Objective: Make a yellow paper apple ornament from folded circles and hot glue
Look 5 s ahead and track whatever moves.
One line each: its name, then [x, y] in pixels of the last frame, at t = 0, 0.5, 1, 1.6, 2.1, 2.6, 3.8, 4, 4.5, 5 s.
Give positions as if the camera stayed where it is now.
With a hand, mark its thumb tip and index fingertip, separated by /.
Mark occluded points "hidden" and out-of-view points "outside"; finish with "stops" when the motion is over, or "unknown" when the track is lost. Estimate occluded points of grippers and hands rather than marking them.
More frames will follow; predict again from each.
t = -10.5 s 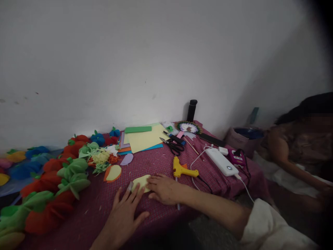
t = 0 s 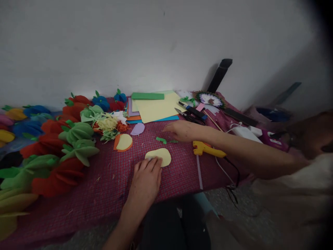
yellow paper apple cutout: [158, 158] [157, 159] [163, 163] [160, 164] stops
yellow hot glue gun: [205, 149] [205, 149] [205, 149] [198, 144] [199, 146] [210, 143] [185, 152] stops
left hand: [160, 170]/[163, 161] [151, 167]/[153, 157] [154, 168]/[157, 156] [156, 180]/[167, 168] [156, 183]/[167, 171] [169, 187]/[167, 171] stops
right hand: [172, 137]/[163, 138] [172, 165]/[162, 165] [175, 163]/[165, 161] [204, 153]/[191, 145] [208, 153]/[201, 145] [207, 152]/[198, 148] [174, 161]/[176, 164] stops

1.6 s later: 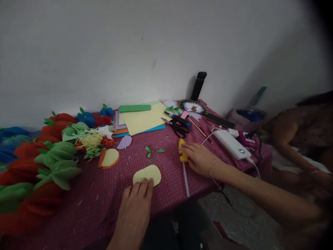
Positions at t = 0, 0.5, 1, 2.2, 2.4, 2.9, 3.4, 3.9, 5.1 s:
yellow hot glue gun: [184, 151] [187, 153] [194, 149] [173, 161] [173, 161] [172, 162] [171, 160] [172, 160] [176, 157]
left hand: [143, 194]/[154, 180] [143, 198]/[154, 183] [156, 200]/[155, 184] [157, 202]/[154, 184] stops
right hand: [188, 160]/[176, 154] [193, 159]/[186, 152] [188, 159]/[182, 156] [158, 172]/[162, 175] [158, 172]/[163, 175] [157, 172]/[163, 176] [157, 172]/[164, 175] [157, 171]/[162, 174] [161, 172]/[161, 170]

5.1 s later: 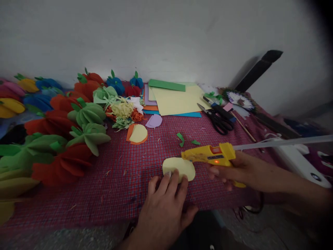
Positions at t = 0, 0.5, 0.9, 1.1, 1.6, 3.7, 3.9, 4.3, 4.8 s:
yellow hot glue gun: [213, 155] [203, 156] [205, 157] [205, 156] [203, 158] [241, 158] [229, 154] [225, 141] [225, 141]
right hand: [211, 172]/[203, 168] [203, 171]/[201, 172] [204, 171]/[202, 172] [206, 171]/[203, 172] [203, 172]/[200, 173] [249, 169]/[238, 149] [237, 165]/[228, 148] [227, 147]/[218, 142] [198, 141]/[195, 142]

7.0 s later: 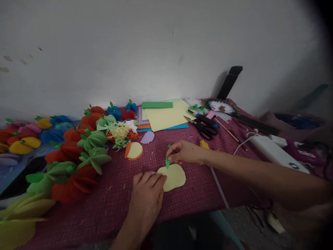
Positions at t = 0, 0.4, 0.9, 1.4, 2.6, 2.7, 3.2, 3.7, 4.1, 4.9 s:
left hand: [161, 183]/[170, 177] [162, 184]/[166, 180] [162, 184]/[167, 180] [162, 183]/[168, 170] [162, 183]/[170, 172] [163, 183]/[170, 172] [163, 183]/[169, 172] [161, 183]/[167, 176] [161, 182]/[167, 176] [163, 184]/[170, 174]
right hand: [167, 160]/[167, 159] [166, 161]/[165, 161] [166, 163]/[164, 162] [166, 162]/[164, 162] [167, 155]/[163, 156] [171, 155]/[165, 158] [170, 164]/[168, 170] [172, 165]/[168, 170] [170, 168]/[171, 172] [187, 169]/[179, 168]

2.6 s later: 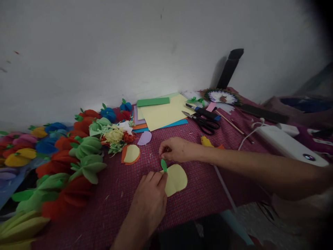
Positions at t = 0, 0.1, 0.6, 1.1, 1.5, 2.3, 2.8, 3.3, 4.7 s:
yellow paper apple cutout: [174, 180] [174, 180] [173, 181] [173, 181] [173, 182] [173, 182] [173, 183] [171, 187] [187, 158]
green paper leaf: [164, 165] [164, 165] [162, 165] [164, 166] [164, 167] [164, 167] [165, 168] [162, 174] [179, 143]
left hand: [162, 189]/[170, 175] [162, 189]/[170, 175] [162, 189]/[169, 175] [160, 189]/[167, 180] [160, 188]/[167, 181] [162, 191]/[170, 178] [160, 183]/[155, 173] [165, 189]/[158, 181] [185, 151]/[180, 152]
right hand: [165, 158]/[162, 158] [169, 157]/[164, 161] [169, 166]/[168, 173] [171, 167]/[168, 173] [170, 171]/[171, 175] [188, 172]/[179, 171] [181, 172]/[181, 167] [183, 178]/[179, 175] [199, 156]/[197, 160]

